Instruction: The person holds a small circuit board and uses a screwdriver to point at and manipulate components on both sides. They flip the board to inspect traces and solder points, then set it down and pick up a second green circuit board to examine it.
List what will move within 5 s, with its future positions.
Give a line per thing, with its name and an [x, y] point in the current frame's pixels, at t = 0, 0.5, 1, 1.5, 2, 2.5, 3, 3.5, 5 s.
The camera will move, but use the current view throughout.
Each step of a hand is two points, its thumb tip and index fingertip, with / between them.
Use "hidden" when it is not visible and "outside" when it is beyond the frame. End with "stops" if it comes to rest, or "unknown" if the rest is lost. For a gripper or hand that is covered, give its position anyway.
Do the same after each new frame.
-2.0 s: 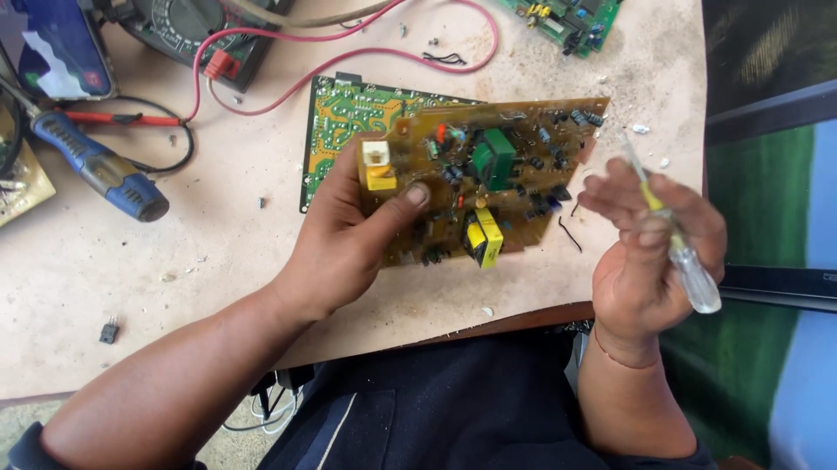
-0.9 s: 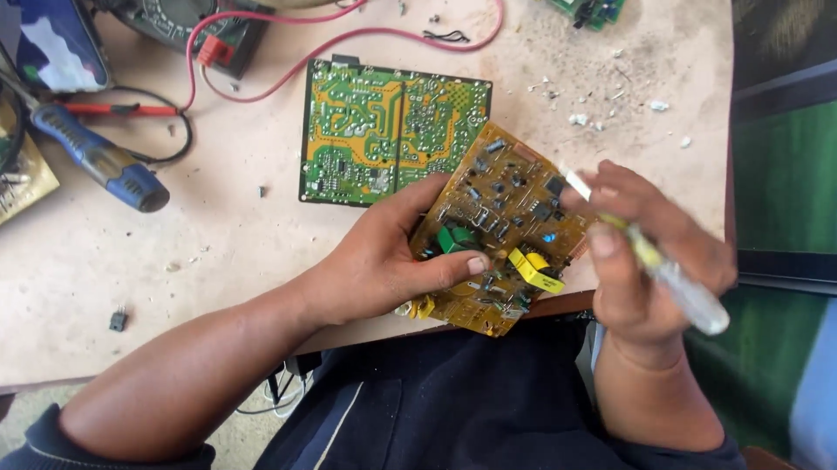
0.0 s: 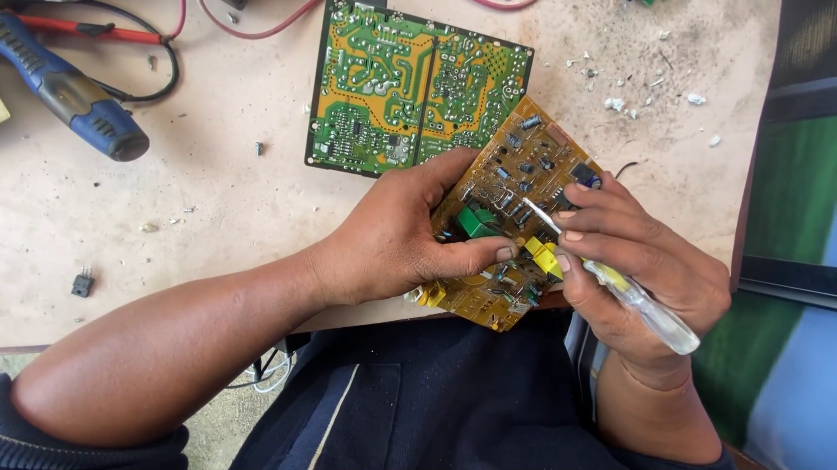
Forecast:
screwdriver with clear and yellow handle: [628, 290] [628, 293] [620, 292] [622, 290] [612, 283] [622, 285] [639, 285] [645, 287] [621, 302]
left hand: [509, 249]/[512, 174] [509, 249]/[510, 179] [509, 251]/[513, 178] [513, 252]/[516, 178] [513, 247]/[516, 180] [513, 247]/[515, 181] [513, 250]/[512, 189] [515, 252]/[516, 189] [513, 251]/[507, 198]
right hand: [560, 248]/[570, 240] [559, 254]/[566, 246] [558, 253]/[548, 254] [559, 253]/[548, 256] [559, 250]/[547, 257] [564, 250]/[554, 259] [570, 253]/[558, 259] [574, 257]/[563, 263] [557, 258]/[547, 281]

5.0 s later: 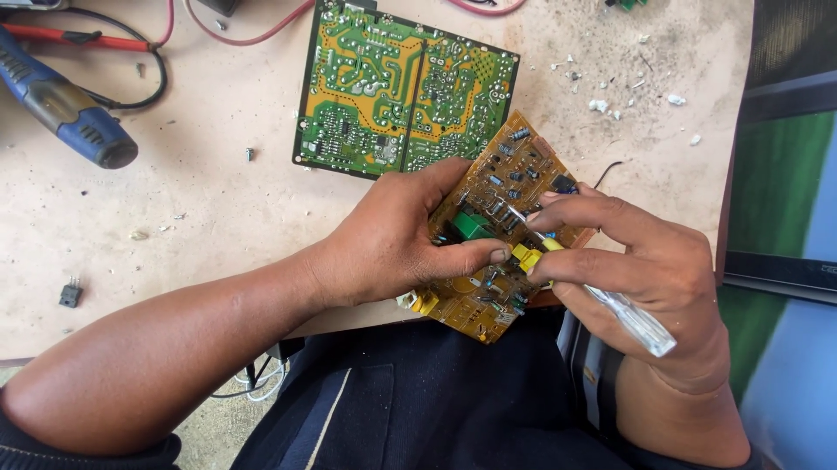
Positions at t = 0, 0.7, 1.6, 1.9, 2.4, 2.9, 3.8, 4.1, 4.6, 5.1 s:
screwdriver with clear and yellow handle: [607, 295] [610, 290] [625, 286] [621, 286] [620, 282] [609, 281] [613, 286] [612, 292] [607, 288] [655, 296]
metal screwdriver shaft: [523, 221] [522, 219] [536, 224] [534, 223] [532, 220] [526, 218] [528, 222] [529, 227] [527, 222] [575, 215]
left hand: [501, 248]/[494, 197] [500, 255]/[496, 199] [501, 257]/[496, 195] [503, 257]/[500, 199] [504, 254]/[499, 200] [503, 257]/[501, 200] [505, 261]/[503, 205] [503, 263]/[504, 204] [504, 262]/[497, 211] [503, 251]/[506, 178]
right hand: [544, 254]/[534, 277] [551, 249]/[539, 262] [554, 251]/[560, 248] [555, 256]/[556, 249] [550, 251]/[558, 244] [546, 250]/[555, 245] [550, 255]/[556, 250] [550, 264]/[552, 252] [552, 264]/[546, 252] [581, 260]/[594, 249]

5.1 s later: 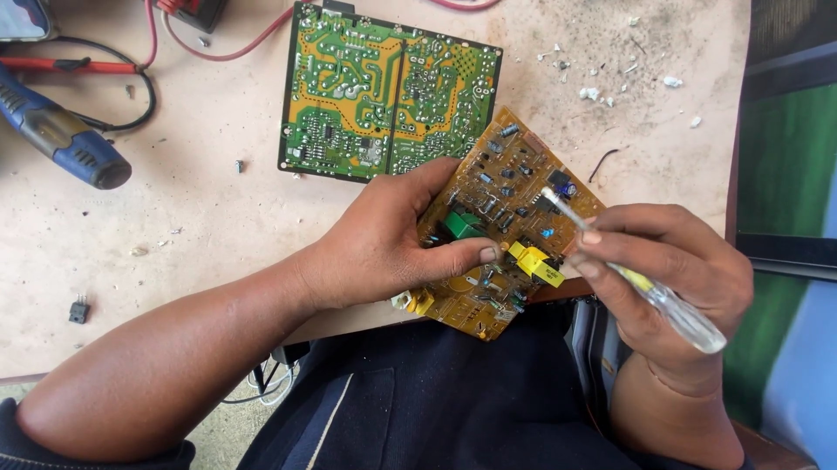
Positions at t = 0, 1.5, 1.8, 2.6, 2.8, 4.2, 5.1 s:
screwdriver with clear and yellow handle: [650, 289] [813, 260] [835, 287] [801, 276] [750, 298] [569, 301] [569, 301]
metal screwdriver shaft: [565, 209] [758, 250] [780, 271] [716, 247] [644, 237] hidden hidden
left hand: [491, 250]/[493, 175] [491, 250]/[497, 177] [491, 247]/[491, 180] [493, 249]/[491, 192] [494, 249]/[495, 186] [495, 245]/[495, 180] [495, 244]/[497, 177]
right hand: [574, 255]/[586, 242] [818, 301]/[786, 246] [833, 319]/[799, 273] [783, 253]/[741, 244] [697, 259]/[664, 244] [555, 233]/[522, 233] [551, 241]/[518, 228]

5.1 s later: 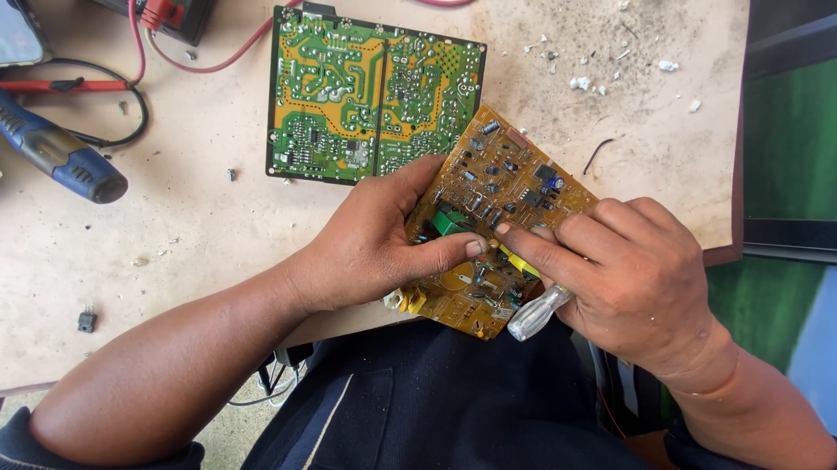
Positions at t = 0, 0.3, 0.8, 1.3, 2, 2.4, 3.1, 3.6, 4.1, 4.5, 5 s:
screwdriver with clear and yellow handle: [557, 298] [555, 295] [542, 295] [560, 291] [678, 278] [616, 299] [597, 303] [585, 310] [588, 303] [598, 306] [610, 276]
metal screwdriver shaft: hidden hidden hidden hidden [553, 235] [525, 232] [515, 226] [511, 227] [510, 229] [515, 230] [541, 206]
left hand: [477, 243]/[481, 175] [479, 244]/[482, 176] [479, 244]/[483, 188] [474, 249]/[482, 184] [468, 241]/[489, 176] [467, 244]/[486, 185] [470, 250]/[489, 188] [472, 251]/[486, 197] [473, 255]/[486, 206] [473, 256]/[486, 199] [469, 246]/[477, 179]
right hand: [537, 237]/[504, 225] [551, 239]/[499, 215] [569, 263]/[502, 218] [573, 266]/[514, 224] [602, 245]/[585, 250] [543, 266]/[545, 260] [528, 250]/[531, 242] [525, 258]/[516, 252] [525, 253]/[519, 248] [530, 257]/[525, 249] [553, 228]/[564, 212]

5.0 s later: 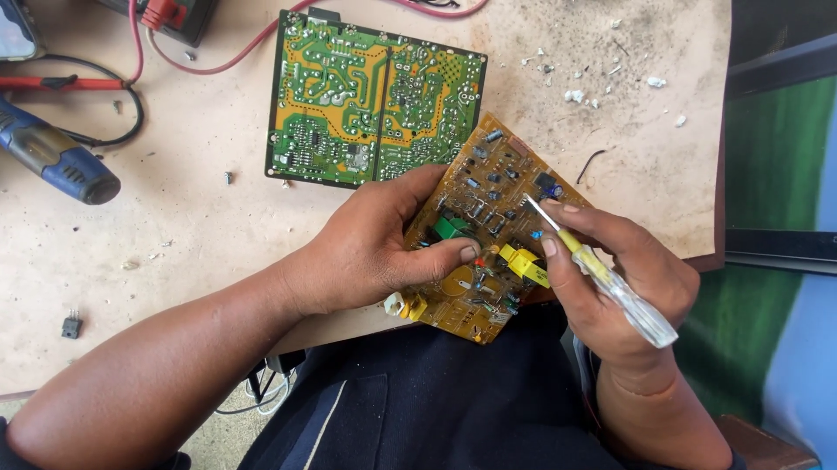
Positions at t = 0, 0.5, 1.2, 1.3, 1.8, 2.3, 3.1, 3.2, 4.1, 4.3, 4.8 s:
brown circuit board: [492, 228] [492, 227] [490, 228] [490, 228] [487, 231] [487, 232] [506, 228] [508, 230] [508, 233] [509, 234] [488, 223]
screwdriver with clear and yellow handle: [607, 279] [594, 284] [588, 284] [588, 284] [593, 285] [592, 286] [676, 286] [669, 286] [625, 310] [626, 309] [742, 238]
metal screwdriver shaft: [540, 211] [530, 207] [526, 208] [526, 208] [524, 214] [526, 212] [596, 222] [594, 219] [582, 231] [581, 230] [627, 217]
left hand: [470, 249]/[477, 184] [475, 251]/[483, 180] [473, 250]/[481, 177] [472, 250]/[481, 178] [472, 251]/[482, 189] [472, 251]/[482, 185] [471, 243]/[475, 182] [471, 243]/[473, 183] [483, 245]/[459, 117] [484, 246]/[460, 117] [460, 226]/[438, 109]
right hand: [551, 233]/[562, 217] [544, 234]/[542, 228] [542, 233]/[542, 224] [542, 233]/[541, 226] [539, 236]/[537, 232] [539, 237]/[539, 231] [608, 246]/[613, 240] [604, 245]/[613, 238] [586, 276]/[581, 251] [586, 276]/[583, 251] [706, 216]/[651, 215]

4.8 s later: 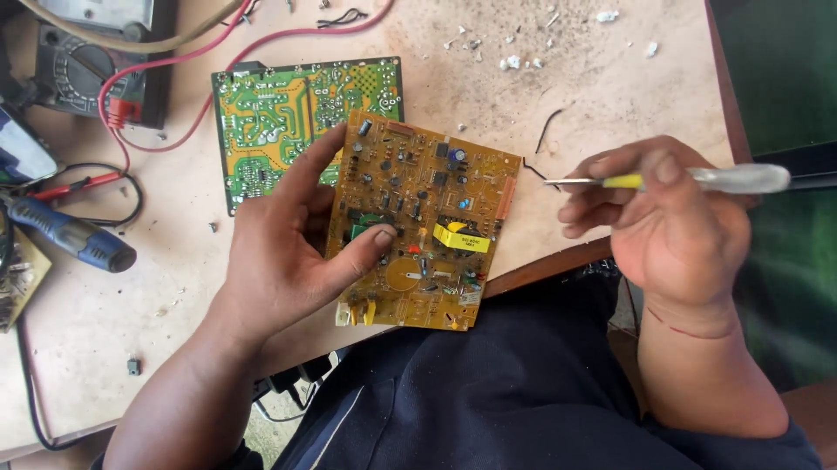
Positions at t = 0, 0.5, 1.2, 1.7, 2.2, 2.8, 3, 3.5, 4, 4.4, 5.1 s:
screwdriver with clear and yellow handle: [693, 179] [562, 265] [593, 258] [551, 252] [585, 111] [539, 102] stops
metal screwdriver shaft: [573, 181] [447, 295] [356, 223] [378, 229] [329, 222] [526, 115] [510, 164] [586, 132] [521, 176] [497, 206] [487, 204]
left hand: [385, 233]/[342, 126] [433, 320]/[409, 266] [382, 274]/[378, 265] [409, 248]/[385, 228] [356, 239]/[353, 221] [505, 167]/[481, 208] [513, 194]/[491, 209] [482, 245]/[444, 94] [431, 277]/[413, 120] [427, 278]/[411, 121] [428, 285]/[409, 122]
right hand: [655, 161]/[602, 172] [512, 288]/[503, 264] [551, 263]/[533, 228] [517, 261]/[519, 240] [529, 122]/[580, 74] [524, 145]/[522, 126] [517, 152]/[515, 147] [545, 145]/[546, 126] [495, 172]/[498, 166] [475, 202]/[487, 196] [471, 199]/[483, 197]

